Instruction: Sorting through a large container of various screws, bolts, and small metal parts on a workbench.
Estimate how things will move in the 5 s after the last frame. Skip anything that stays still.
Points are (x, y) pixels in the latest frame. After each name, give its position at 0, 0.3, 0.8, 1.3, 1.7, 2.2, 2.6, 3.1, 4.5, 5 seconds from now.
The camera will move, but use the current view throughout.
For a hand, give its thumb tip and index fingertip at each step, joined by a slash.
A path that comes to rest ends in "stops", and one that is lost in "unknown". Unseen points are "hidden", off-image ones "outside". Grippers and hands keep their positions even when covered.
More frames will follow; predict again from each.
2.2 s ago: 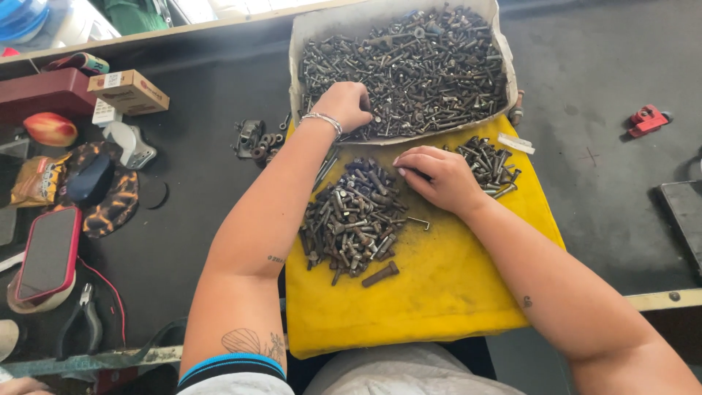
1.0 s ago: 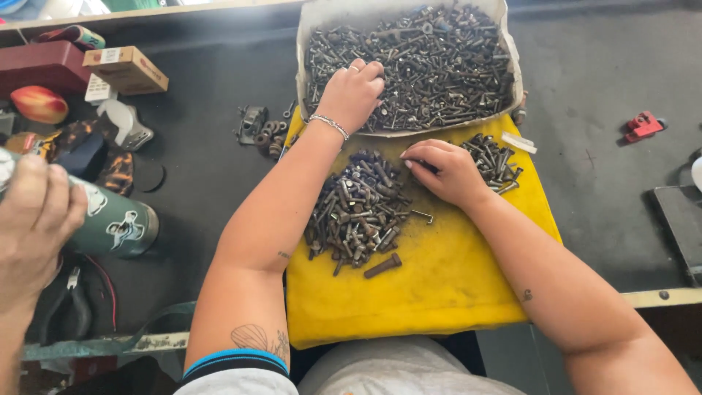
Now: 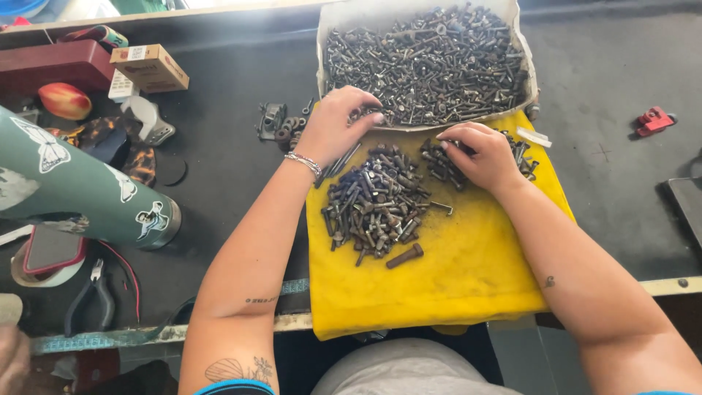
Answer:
small bunch of dark bolts: (443, 162) (435, 175) (441, 164) (448, 163) (439, 169) (446, 161) (442, 164) stops
left hand: (379, 120)/(381, 107) (364, 112)/(367, 94) (357, 107)/(368, 91) (358, 108)/(369, 91) (357, 109)/(369, 93) (357, 109)/(369, 94) (357, 109)/(368, 95) (357, 111)/(366, 97) stops
right hand: (443, 145)/(440, 138) (421, 175)/(415, 163) (430, 164)/(425, 151) (443, 165)/(440, 151) (427, 175)/(428, 165) (437, 174)/(438, 162) (436, 185)/(433, 171) (446, 193)/(438, 180) (445, 196)/(437, 184) (441, 191)/(439, 180)

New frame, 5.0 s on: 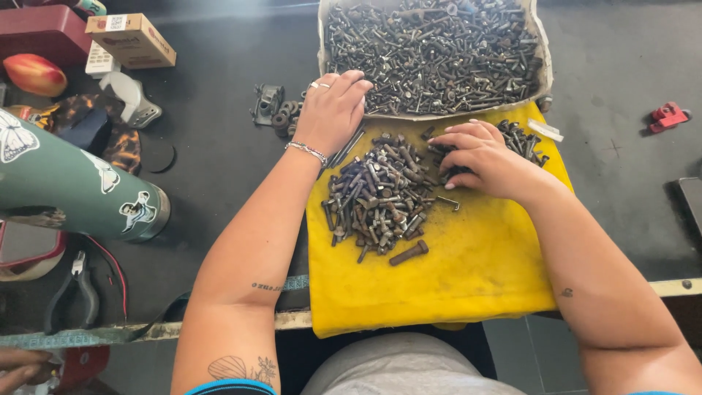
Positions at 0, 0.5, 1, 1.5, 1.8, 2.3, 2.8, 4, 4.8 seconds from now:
small bunch of dark bolts: (449, 160) (450, 157) (430, 158) (458, 152) (450, 157) (452, 160) (435, 163) (455, 152) (455, 152)
right hand: (447, 186)/(445, 174) (457, 194)/(461, 184) (410, 160)/(416, 149) (480, 125)/(480, 109) (439, 174)/(435, 143) (449, 153)/(436, 137) (435, 164)/(419, 146) (444, 149)/(448, 116) (444, 150)/(448, 116)

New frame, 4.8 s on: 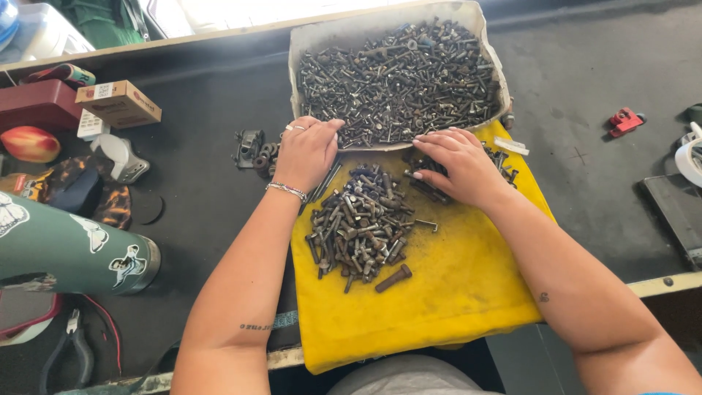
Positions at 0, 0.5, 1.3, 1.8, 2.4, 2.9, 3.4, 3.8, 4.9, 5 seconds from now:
long thin screw: hidden hidden hidden hidden hidden hidden hidden (377, 115) (366, 173) (359, 186)
left hand: (332, 136)/(339, 124) (333, 134)/(340, 123) (334, 135)/(340, 123) (335, 134)/(341, 124) (335, 134)/(341, 124) (369, 124)/(377, 113) (366, 122)/(377, 115) (377, 122)/(384, 109) (362, 176)/(364, 153) (356, 186)/(357, 163)

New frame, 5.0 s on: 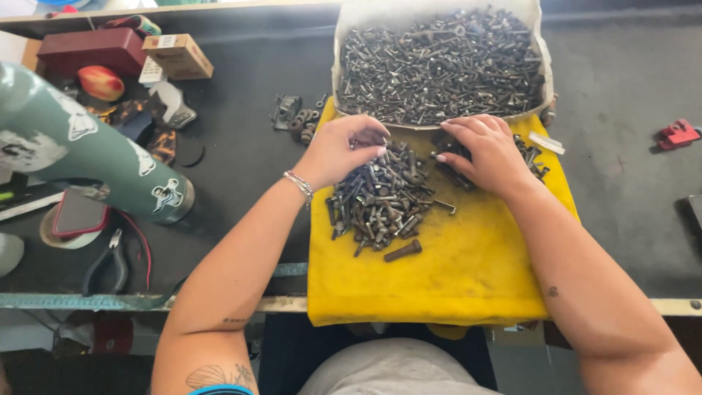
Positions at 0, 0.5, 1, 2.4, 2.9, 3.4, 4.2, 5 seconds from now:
left hand: (383, 150)/(387, 129) (395, 153)/(400, 144) (362, 129)/(367, 113) (360, 131)/(366, 117) (357, 138)/(365, 116) (358, 140)/(365, 118) (354, 130)/(366, 118) (354, 131)/(366, 118)

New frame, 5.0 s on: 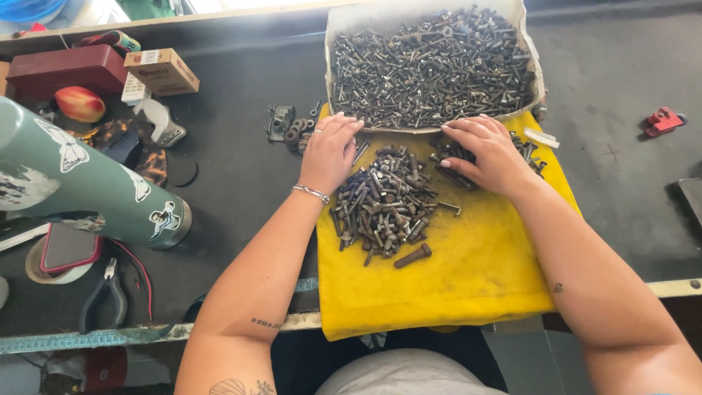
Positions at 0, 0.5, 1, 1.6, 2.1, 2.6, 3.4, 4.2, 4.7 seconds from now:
left hand: (350, 138)/(362, 125) (350, 139)/(362, 126) (356, 90)/(360, 77) (359, 47)/(351, 42) (360, 26)/(347, 39) (360, 12)/(364, 20) (348, 54)/(353, 66) (378, 59)/(359, 67) (369, 58)/(355, 62)
right hand: (444, 165)/(446, 129) (443, 164)/(445, 129) (432, 162)/(434, 131) (433, 160)/(431, 138) (433, 160)/(430, 138) (433, 159)/(430, 135) (432, 160)/(429, 140) stops

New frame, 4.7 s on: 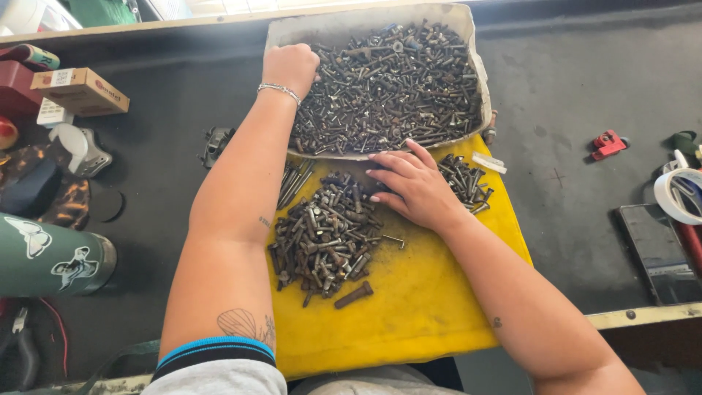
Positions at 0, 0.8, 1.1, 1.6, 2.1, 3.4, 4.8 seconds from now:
left hand: (316, 74)/(300, 79) (320, 187)/(321, 179) (320, 180)/(322, 180) (291, 174)/(304, 168) (283, 173)/(307, 160) (295, 169)/(291, 145) (299, 174)/(289, 145)

